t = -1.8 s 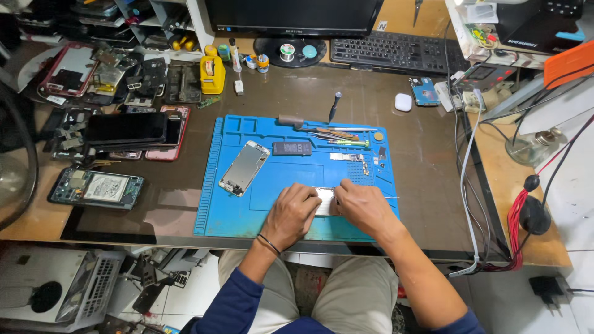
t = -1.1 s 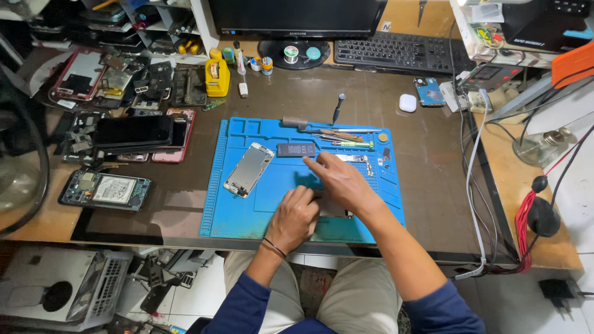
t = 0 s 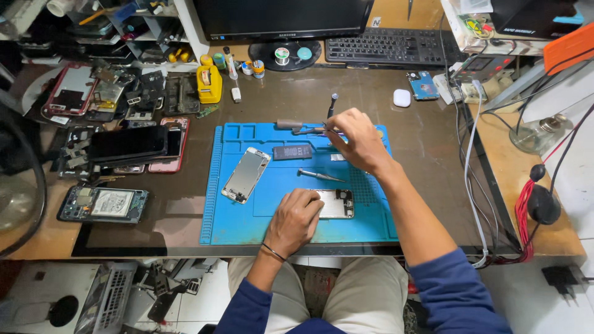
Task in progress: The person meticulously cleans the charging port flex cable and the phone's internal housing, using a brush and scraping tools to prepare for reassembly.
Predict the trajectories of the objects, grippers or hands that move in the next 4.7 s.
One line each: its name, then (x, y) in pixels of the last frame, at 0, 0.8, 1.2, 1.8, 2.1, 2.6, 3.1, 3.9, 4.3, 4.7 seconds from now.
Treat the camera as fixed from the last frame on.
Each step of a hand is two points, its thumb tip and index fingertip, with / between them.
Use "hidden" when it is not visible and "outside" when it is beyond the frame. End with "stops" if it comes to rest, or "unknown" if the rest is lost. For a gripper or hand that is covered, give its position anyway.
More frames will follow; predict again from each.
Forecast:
metal tweezers: (327, 130) (351, 198) stops
right hand: (330, 133)/(329, 131) (365, 204)/(354, 201) (364, 202)/(354, 201) stops

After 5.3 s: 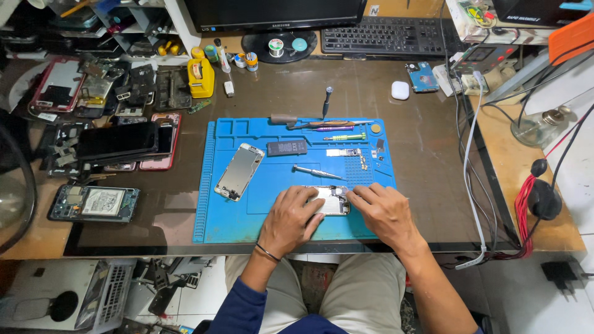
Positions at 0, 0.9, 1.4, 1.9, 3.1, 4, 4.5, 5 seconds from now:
metal tweezers: (345, 195) (344, 200) (344, 200) (338, 203) (342, 214) (397, 168) (399, 166) (391, 190)
left hand: (322, 214)/(323, 204) (321, 214)/(322, 204) (321, 213)/(322, 204) (327, 204)/(323, 198) (333, 210)/(340, 213) (290, 193)/(301, 184) (294, 195)/(303, 189) (319, 216)/(318, 205)
right hand: (358, 195)/(351, 198) (358, 200)/(350, 202) (362, 203)/(349, 201) (352, 209)/(340, 207) (338, 216)/(341, 209) (392, 172)/(396, 167) (390, 169)/(391, 163) (382, 193)/(378, 180)

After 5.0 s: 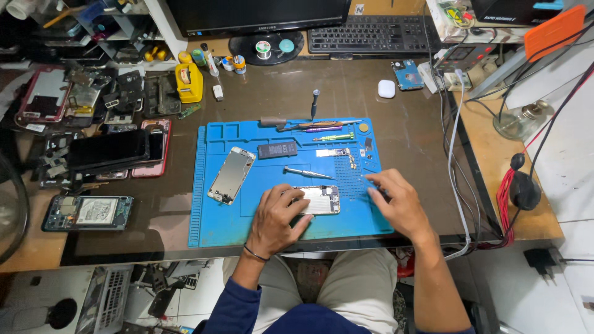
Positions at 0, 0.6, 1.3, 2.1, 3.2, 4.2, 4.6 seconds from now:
silver precision screwdriver: (307, 173) (307, 173) (381, 183) (361, 191) (352, 188) (354, 189) (349, 189)
metal tweezers: (379, 187) (329, 176) (338, 173) stops
left hand: (310, 215)/(308, 204) (310, 216)/(308, 200) (318, 219)/(322, 198) (324, 215)/(322, 194) stops
right hand: (370, 190)/(366, 178) (335, 175)/(336, 170) (373, 187)/(397, 161) (355, 192)/(362, 177) (351, 191)/(346, 173) (347, 186)/(348, 180) (344, 189)/(349, 191)

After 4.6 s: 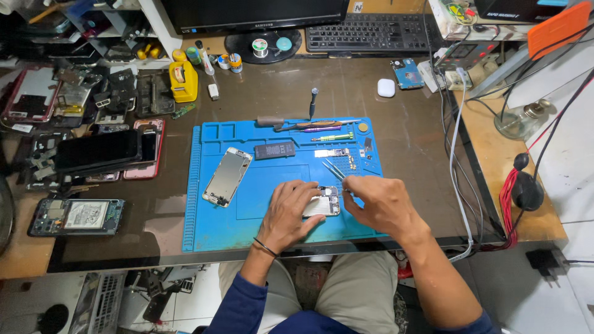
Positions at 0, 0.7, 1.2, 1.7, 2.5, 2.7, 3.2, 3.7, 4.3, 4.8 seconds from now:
left hand: (323, 218)/(321, 194) (323, 217)/(321, 193) (342, 194)/(340, 197) (344, 190)/(343, 185) (320, 210)/(319, 204) (327, 210)/(326, 204) (326, 210)/(325, 204) stops
right hand: (344, 192)/(349, 194) (336, 183)/(347, 182) (336, 184)/(350, 184) (340, 186)/(346, 181) (347, 181)/(340, 173) (343, 186)/(336, 170) (351, 187)/(340, 168) (350, 181)/(345, 173) (349, 180)/(345, 173) (350, 185)/(346, 171)

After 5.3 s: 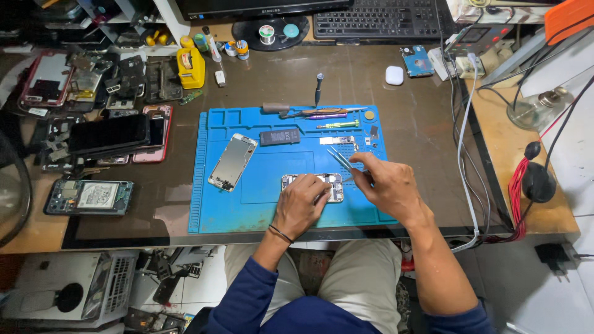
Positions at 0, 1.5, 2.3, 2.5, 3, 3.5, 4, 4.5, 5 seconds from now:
silver precision screwdriver: (358, 177) (362, 180) (361, 184) (353, 184) hidden hidden hidden hidden (403, 158)
left hand: (328, 193)/(329, 189) (334, 191)/(333, 190) (319, 192)/(320, 192) (321, 193)/(321, 192) (322, 194)/(321, 193) (322, 193)/(322, 195) (322, 194)/(323, 193) (321, 194)/(323, 193) (341, 184)/(334, 188)
right hand: (356, 171)/(353, 162) (364, 176)/(364, 160) (359, 181)/(355, 169) (351, 182)/(346, 174) (349, 178)/(353, 180) (346, 183)/(347, 179) (345, 182)/(362, 177) (343, 189)/(344, 182) (406, 166)/(413, 158)

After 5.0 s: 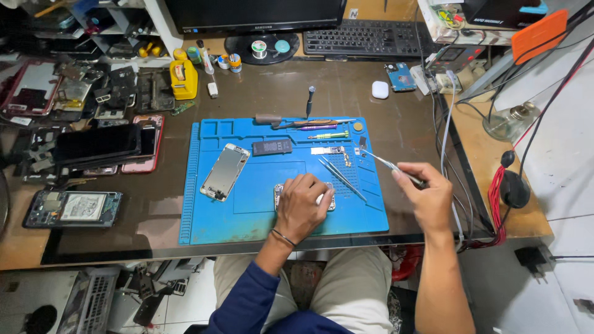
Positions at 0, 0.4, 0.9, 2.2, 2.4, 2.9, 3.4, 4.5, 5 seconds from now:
opened silver phone housing: (304, 196) (300, 197) (300, 197) (304, 203) (304, 201) (319, 206) (327, 209) (324, 208) (330, 212)
silver precision screwdriver: (391, 166) (404, 177) (404, 180) (327, 191) (309, 223) (350, 204) (345, 188) (317, 187) hidden
left hand: (333, 191)/(326, 195) (366, 163)/(364, 166) (366, 163)/(368, 167) (276, 203)/(278, 184) (281, 188)/(289, 168) (296, 223)/(290, 177) (305, 225)/(299, 196) (305, 225)/(301, 195) (302, 221)/(302, 192)
right hand: (394, 173)/(400, 165) (405, 187)/(412, 187) (406, 190)/(412, 189) (311, 207)/(328, 196) (295, 228)/(322, 218) (354, 211)/(349, 201) (345, 185)/(343, 187) (311, 191)/(308, 176) (298, 187)/(317, 183)

